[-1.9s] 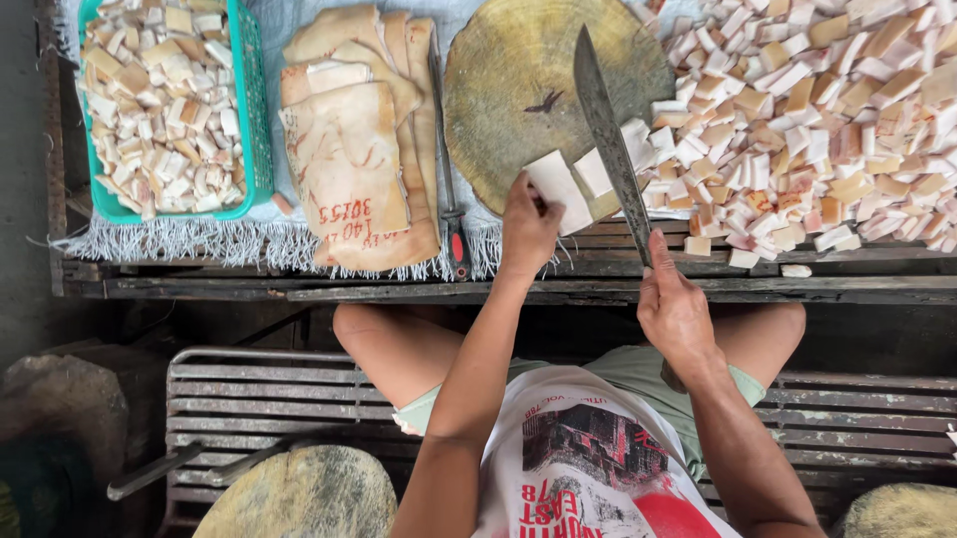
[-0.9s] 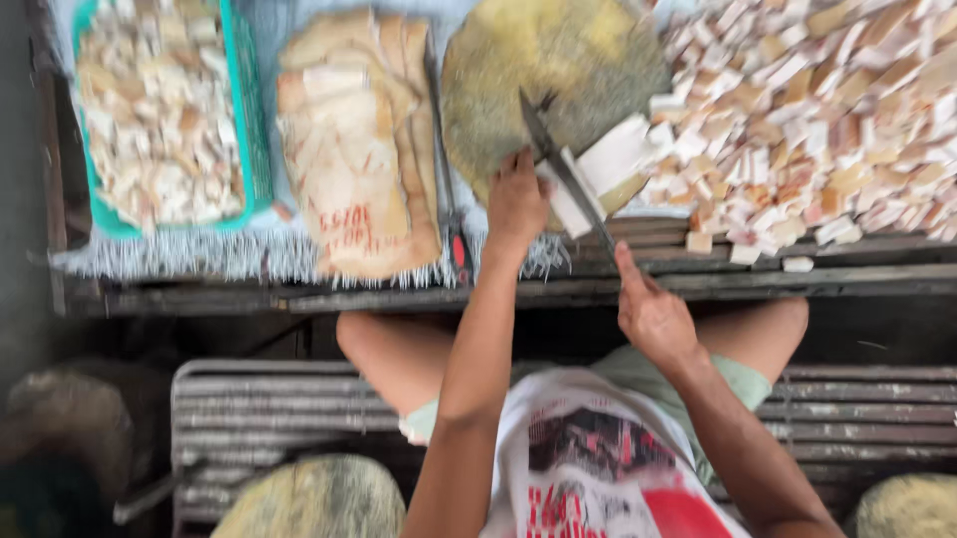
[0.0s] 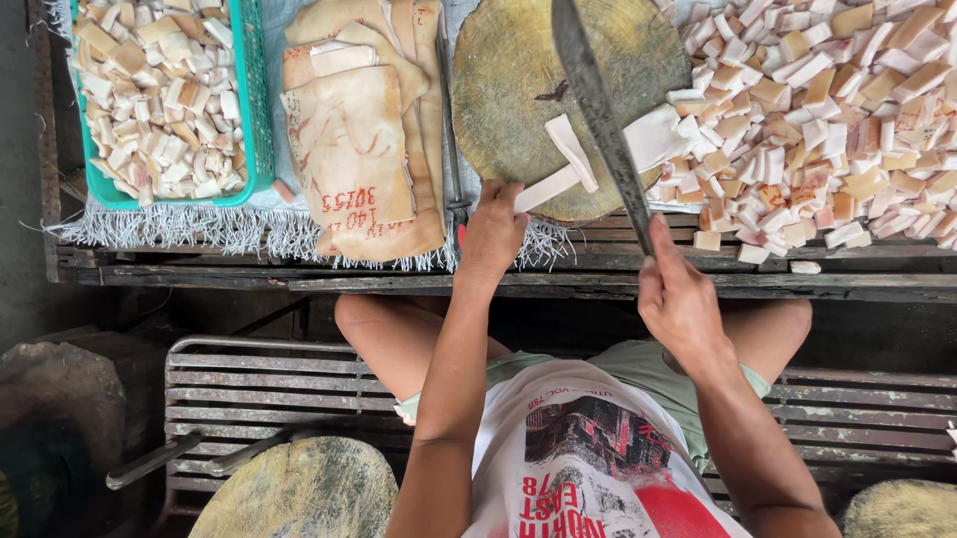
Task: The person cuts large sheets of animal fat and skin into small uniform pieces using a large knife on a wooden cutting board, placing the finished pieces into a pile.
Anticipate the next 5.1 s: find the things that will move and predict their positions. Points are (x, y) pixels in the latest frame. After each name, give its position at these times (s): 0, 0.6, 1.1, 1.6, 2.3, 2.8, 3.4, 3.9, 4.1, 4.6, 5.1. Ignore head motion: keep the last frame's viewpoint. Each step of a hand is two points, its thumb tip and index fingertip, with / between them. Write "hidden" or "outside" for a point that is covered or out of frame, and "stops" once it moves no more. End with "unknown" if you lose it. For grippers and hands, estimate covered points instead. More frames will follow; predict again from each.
large knife with wooden handle: (616, 149) (617, 167) (599, 181) (613, 187) (634, 197) (600, 219) (654, 142) (629, 156) (580, 201) (592, 207) (739, 188)
wide white slab of pork fat: (652, 139) (652, 139) (652, 139) (652, 139) (652, 139) (652, 139) (652, 139) (652, 139) (652, 139) (652, 139) (712, 114)
narrow white fat strip: (571, 151) (571, 151) (571, 151) (571, 151) (586, 143) (535, 148) (562, 192) (555, 196) (548, 202) (549, 198) hidden
left hand: (525, 217)/(519, 187) (527, 214)/(516, 185) (537, 211)/(526, 184) (549, 204)/(537, 178) (568, 141)/(556, 130) (516, 167)/(510, 148) (537, 217)/(526, 180) (541, 214)/(528, 180) (542, 213)/(530, 180) (545, 212)/(534, 181) (662, 127)/(668, 93)
right hand: (652, 266)/(663, 216) (654, 295)/(665, 245) (644, 298)/(650, 250) (648, 297)/(657, 245) (656, 295)/(668, 245) (635, 312)/(639, 262) (663, 292)/(686, 253) (653, 302)/(668, 260) (630, 306)/(630, 255) (632, 304)/(637, 253) (725, 270)/(754, 226)

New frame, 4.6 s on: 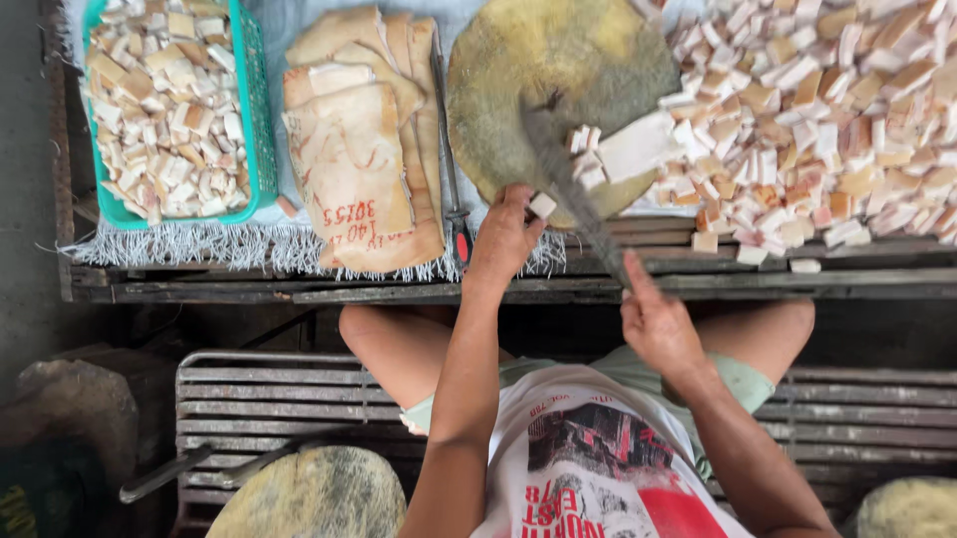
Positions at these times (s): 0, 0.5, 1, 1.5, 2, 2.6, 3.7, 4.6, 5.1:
large knife with wooden handle: (586, 212) (729, 188) (657, 197) (612, 187) (579, 187) (573, 190) (661, 145) (658, 192) (695, 186)
wide white slab of pork fat: (637, 146) (681, 125) (574, 97) (549, 184) (558, 196) (567, 189) hidden hidden hidden
short white fat strip: hidden hidden hidden hidden hidden hidden (567, 213) (581, 191) hidden
short white fat strip: hidden hidden hidden hidden hidden hidden (613, 162) (613, 162) (628, 141)
left hand: (540, 219)/(527, 189) (652, 132)/(657, 98) (557, 94)/(543, 88) (533, 177)/(524, 158) (541, 191)/(521, 176) (519, 205)/(517, 177) (549, 236)/(539, 224) (564, 198)/(565, 190) (630, 150)/(619, 109)
right hand: (630, 306)/(632, 255) (720, 270)/(746, 225) (677, 295)/(691, 244) (649, 287)/(654, 240) (632, 294)/(632, 245) (627, 302)/(624, 251) (665, 302)/(690, 263) (677, 293)/(691, 242) (700, 270)/(721, 223)

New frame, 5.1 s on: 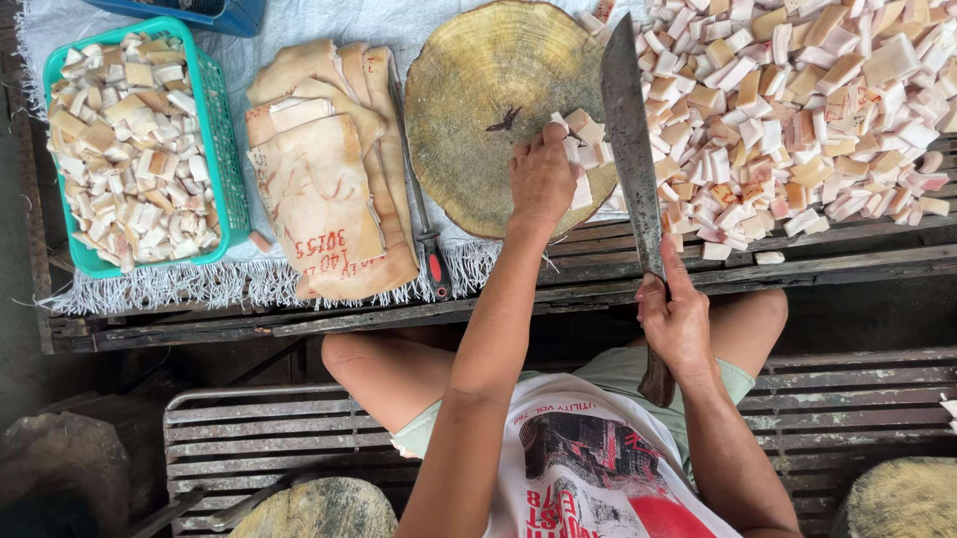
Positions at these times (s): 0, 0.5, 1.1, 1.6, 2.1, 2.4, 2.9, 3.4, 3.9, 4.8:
large knife with wooden handle: (640, 202) (606, 214) (596, 201) (616, 173) (601, 200) (552, 207) (628, 172) (619, 175) (567, 209) (574, 229)
short white fat strip: (574, 161) (532, 167) (523, 204) (536, 218) (531, 229) (530, 221) (529, 223) (527, 224) hidden hidden
left hand: (577, 170)/(562, 132) (524, 166)/(521, 157) (506, 215)/(504, 199) (518, 247)/(510, 217) (514, 246)/(507, 223) (517, 244)/(508, 223) (519, 242)/(510, 226) (522, 246)/(508, 229) (501, 235)/(490, 219) (526, 206)/(520, 200)
right hand: (653, 282)/(668, 236) (630, 289)/(637, 240) (618, 268)/(621, 226) (643, 293)/(657, 249) (642, 306)/(647, 257) (612, 309)/(612, 266) (636, 308)/(656, 265) (641, 317)/(656, 276) (617, 317)/(618, 271) (602, 302)/(608, 255)

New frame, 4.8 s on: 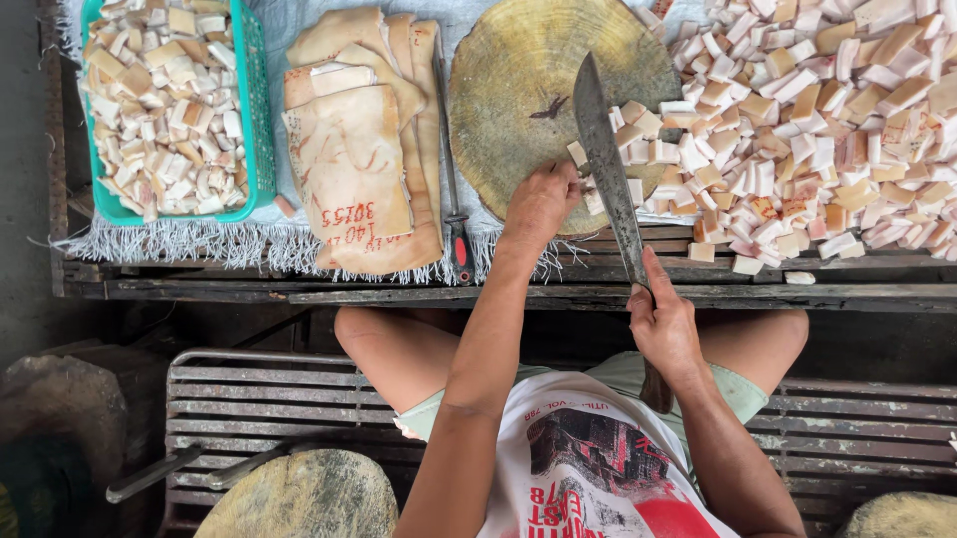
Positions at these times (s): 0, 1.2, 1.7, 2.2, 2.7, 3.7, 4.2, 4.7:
large knife with wooden handle: (621, 217) (588, 214) (576, 208) (560, 183) (566, 244) (319, 411) (323, 417) (326, 409)
left hand: (573, 188)/(567, 181) (544, 196)/(543, 190) (546, 202)/(539, 188) (553, 192)/(548, 188) (516, 227)/(510, 221) (344, 440)/(344, 430) (342, 443)/(340, 437) (332, 440)/(327, 435)
right hand: (638, 294)/(651, 247) (616, 294)/(620, 251) (618, 307)/(618, 264) (600, 280)/(602, 231) (604, 316)/(604, 272) (398, 413)/(366, 397) (403, 417)/(372, 400) (403, 415)/(374, 393)

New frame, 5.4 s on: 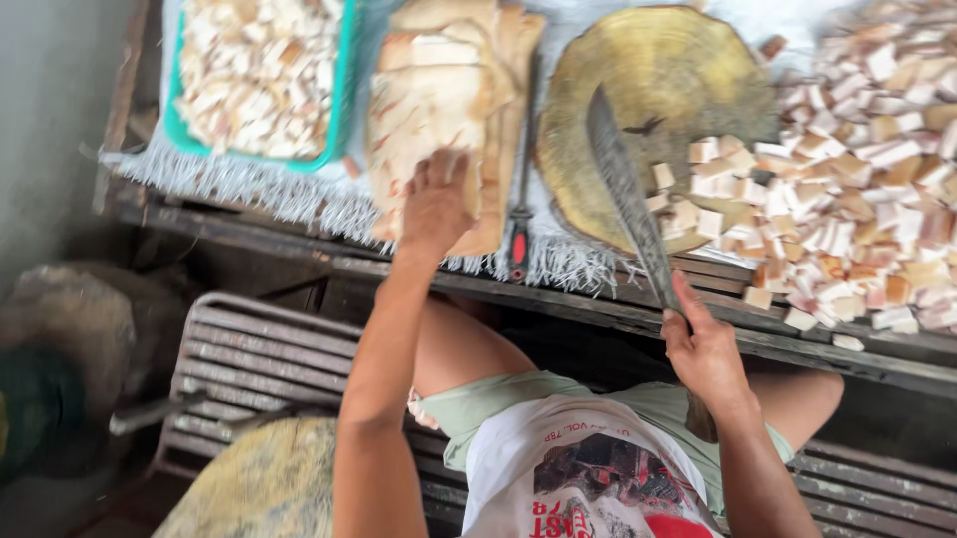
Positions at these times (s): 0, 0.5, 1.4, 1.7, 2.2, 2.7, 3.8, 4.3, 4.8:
large knife with wooden handle: (646, 247) (658, 163) (445, 159) (421, 157) (658, 134) (682, 212) (866, 278) (654, 246) (616, 213)
large pork skin sheet with red stamp: (428, 138) (346, 192) (347, 153) (345, 140) (545, 158) (629, 173) (596, 162) (596, 176) (596, 208)
left hand: (474, 223)/(459, 156) (399, 238)/(392, 229) (400, 199)/(342, 166) (373, 191)/(352, 171) (533, 149)/(530, 133) (588, 193)/(560, 174) (582, 234)/(539, 186) (561, 245)/(541, 198) (567, 285)/(547, 243)
right hand: (673, 317)/(680, 271) (680, 253)/(686, 211) (473, 219)/(471, 174) (449, 211)/(445, 167) (651, 212)/(684, 156) (684, 279)/(707, 237) (767, 333)/(851, 331) (682, 339)/(689, 292) (644, 311)/(651, 265)

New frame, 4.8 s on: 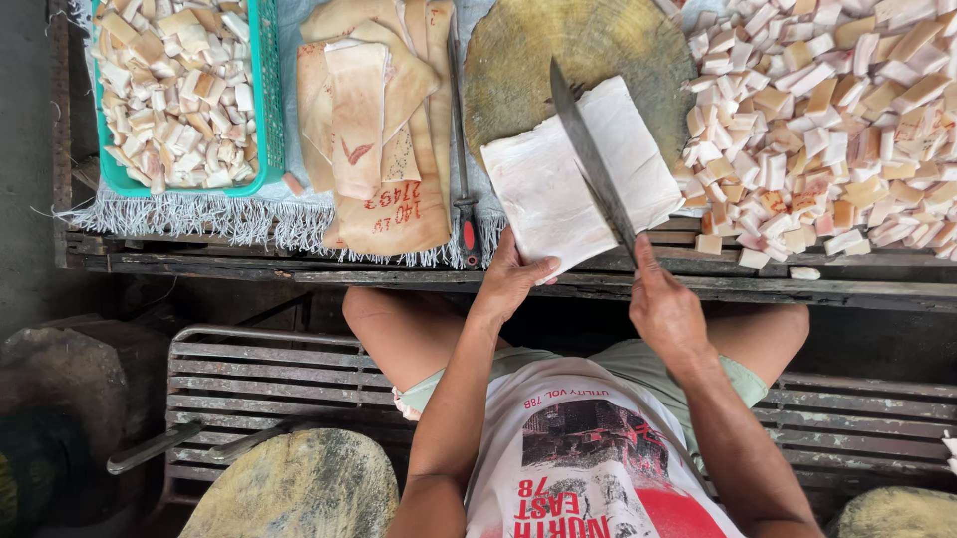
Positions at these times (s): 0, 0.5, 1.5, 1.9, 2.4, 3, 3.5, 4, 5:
large knife with wooden handle: (601, 182) (591, 200) (659, 176) (677, 168) (786, 148) (667, 149) (765, 131) (717, 158) (698, 134)
large pork skin sheet with red stamp: (580, 179) (576, 192) (620, 147) (638, 129) (658, 162) (655, 132) (655, 132) (660, 144) (562, 172)
half sheet of white pork fat: hidden hidden (532, 141) (532, 141) (532, 141) (526, 149) (716, 62) (730, 51) (730, 51)
left hand: (557, 261)/(535, 220) (542, 258)/(528, 215) (590, 196)/(608, 161) (648, 199)/(653, 185) (645, 178)/(680, 97) (544, 120)/(544, 85) (703, 47)/(638, 4) (621, 124)/(605, 111) (523, 187)/(499, 167)
right hand: (637, 280)/(640, 233) (627, 285)/(634, 236) (658, 245)/(682, 202) (674, 230)/(696, 184) (749, 224)/(790, 186) (661, 222)/(686, 175) (726, 223)/(771, 177) (698, 224)/(731, 182) (702, 278)/(737, 235)

